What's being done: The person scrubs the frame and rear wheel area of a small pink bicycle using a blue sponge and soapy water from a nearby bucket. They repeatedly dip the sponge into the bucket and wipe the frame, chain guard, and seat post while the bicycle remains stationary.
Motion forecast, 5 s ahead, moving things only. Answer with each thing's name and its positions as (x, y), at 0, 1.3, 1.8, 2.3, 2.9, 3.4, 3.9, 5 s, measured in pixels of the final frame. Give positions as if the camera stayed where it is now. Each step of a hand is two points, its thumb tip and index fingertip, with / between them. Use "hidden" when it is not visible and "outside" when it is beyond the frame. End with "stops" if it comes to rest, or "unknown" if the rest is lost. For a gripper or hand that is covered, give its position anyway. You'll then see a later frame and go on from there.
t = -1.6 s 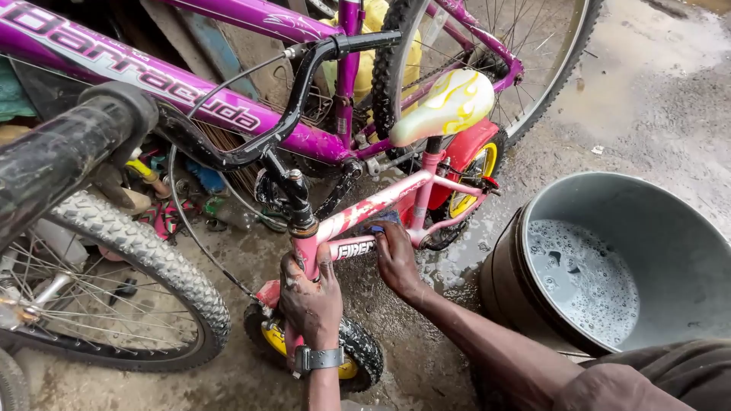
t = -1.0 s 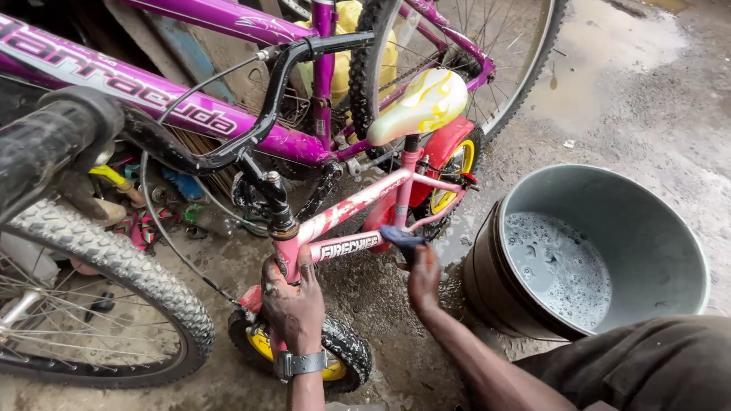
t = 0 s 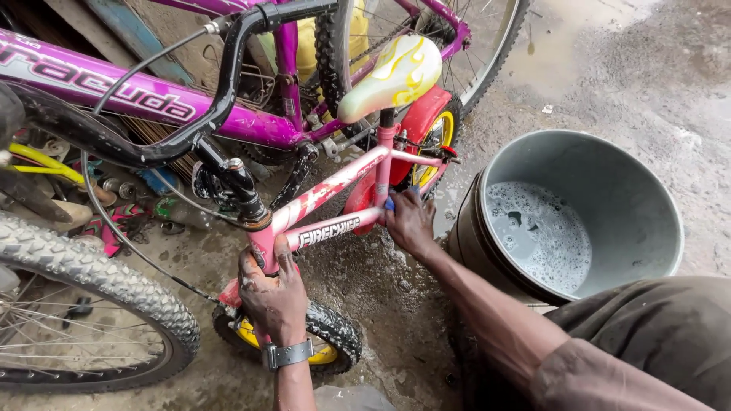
blue sponge: (391, 203) (423, 160) (420, 164) (426, 172) (427, 162) (425, 163) (432, 165) (381, 162)
right hand: (387, 206)/(384, 203) (417, 158)/(420, 153) (418, 155)/(421, 159) (426, 166)/(430, 165) (426, 164)/(427, 160) (425, 157)/(427, 153) (428, 160)/(430, 163) (381, 166)/(381, 160)

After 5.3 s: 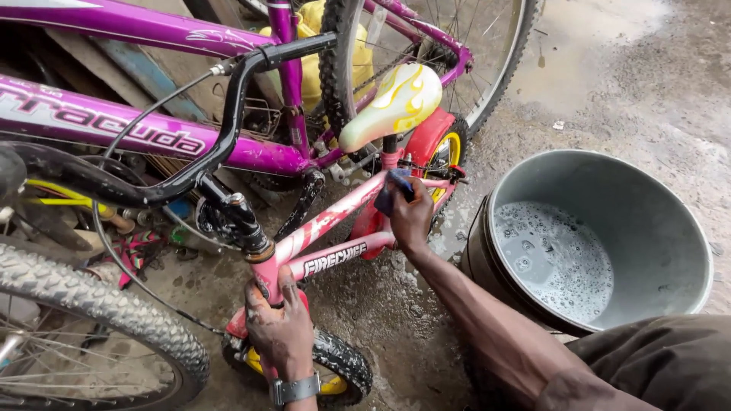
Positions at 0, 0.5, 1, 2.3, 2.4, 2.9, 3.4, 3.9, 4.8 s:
blue sponge: (393, 190) (392, 190) (392, 189) (389, 192) (366, 194) (391, 211) (315, 269) (298, 283) (303, 276)
left hand: (284, 272)/(260, 273) (286, 272)/(257, 275) (285, 274)/(257, 276) (270, 280)/(270, 275) (270, 279)/(271, 279) (270, 276)/(268, 283) (269, 275)/(268, 281) (254, 283)/(266, 282) (246, 293)/(272, 283)
right hand: (393, 184)/(393, 181) (391, 186)/(392, 179) (388, 188)/(390, 184) (385, 191)/(386, 176) (360, 211)/(355, 195) (390, 211)/(391, 203) (300, 285)/(304, 267) (295, 311)/(287, 281) (317, 292)/(292, 273)

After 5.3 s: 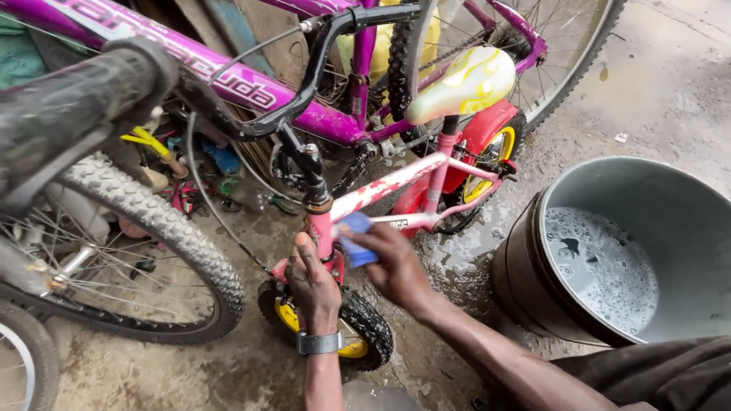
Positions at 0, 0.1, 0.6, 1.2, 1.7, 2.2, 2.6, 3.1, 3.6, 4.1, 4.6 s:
blue sponge: (356, 237) (390, 220) (427, 226) (408, 244) (415, 244) (412, 246) (462, 222) (437, 218) (436, 216) (443, 215) (436, 213)
left hand: (305, 237)/(329, 243) (304, 243)/(324, 246) (311, 235)/(327, 239) (315, 234)/(326, 233) (318, 235)/(325, 233) (318, 233)/(327, 237) (318, 233)/(324, 237) (317, 233)/(322, 238) (321, 234)/(328, 237) (324, 236)/(326, 235) (320, 231)/(318, 232)
right hand: (360, 257)/(344, 236) (393, 242)/(383, 219) (420, 243)/(422, 221) (414, 231)/(419, 230) (418, 233)/(424, 226) (422, 238)/(429, 224) (465, 218)/(471, 206) (437, 234)/(435, 232) (436, 226)/(425, 233) (442, 219)/(440, 216) (436, 229)/(429, 236)

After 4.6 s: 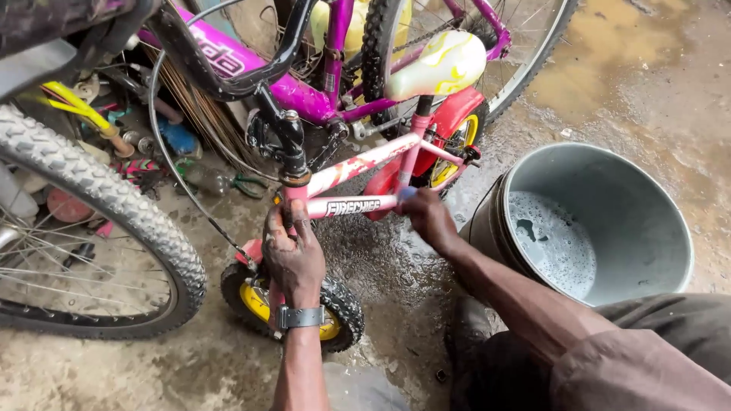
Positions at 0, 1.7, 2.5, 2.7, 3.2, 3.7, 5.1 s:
blue sponge: (405, 195) (415, 195) hidden hidden hidden (448, 202) (535, 232)
left hand: (295, 205)/(291, 208) (306, 200)/(284, 203) (317, 197)/(286, 201) (319, 196)/(281, 199) (312, 200)/(284, 200) stops
right hand: (406, 211)/(398, 218) (402, 208)/(407, 211) (411, 208)/(414, 203) (405, 211)/(417, 207) (400, 211)/(413, 206) (447, 199)/(448, 195) (533, 236)/(526, 231)

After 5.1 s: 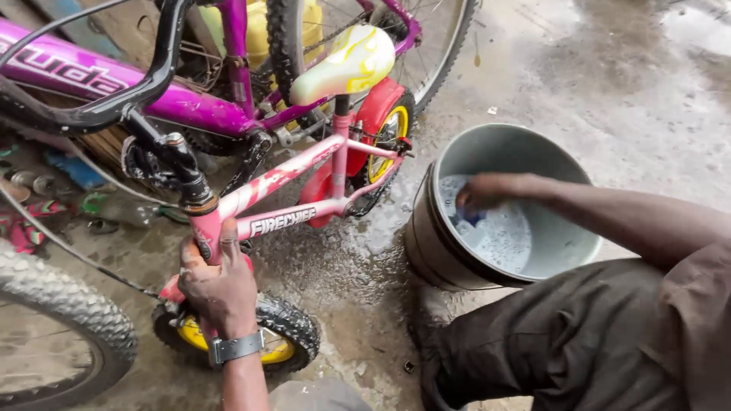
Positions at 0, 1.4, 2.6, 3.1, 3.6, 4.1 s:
blue sponge: (468, 213) hidden (486, 168) (395, 151) (401, 136) (409, 167)
right hand: (466, 218)/(460, 213) (511, 159)/(497, 152) (473, 168)/(475, 159) (405, 146)/(402, 136) (405, 146)/(397, 129) (416, 183)/(407, 167)

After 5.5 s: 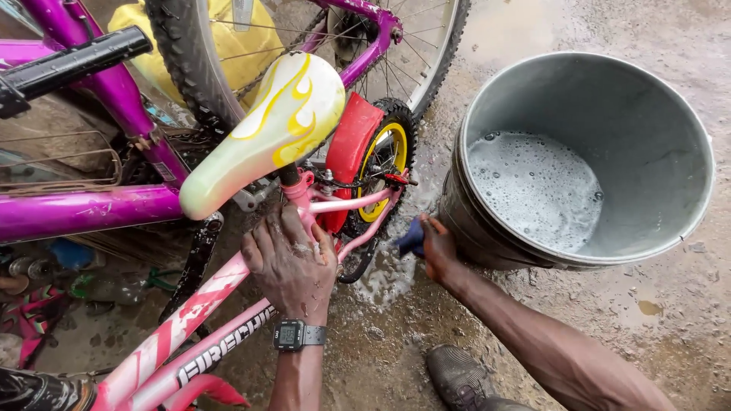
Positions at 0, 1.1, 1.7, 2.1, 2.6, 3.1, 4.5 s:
blue sponge: (411, 237) (413, 167) (406, 171) (411, 175) (398, 205) (402, 199) (400, 225)
left hand: (309, 221)/(292, 210) (317, 230)/(290, 209) (320, 237)/(292, 214) (319, 237)/(293, 215) (310, 231)/(289, 210) (316, 233)/(291, 210) (312, 228)/(289, 206)
right hand: (422, 215)/(420, 216) (415, 165)/(412, 152) (411, 165)/(404, 162) (421, 169)/(414, 177) (400, 207)/(395, 203) (402, 207)/(402, 201) (402, 203)/(399, 210)

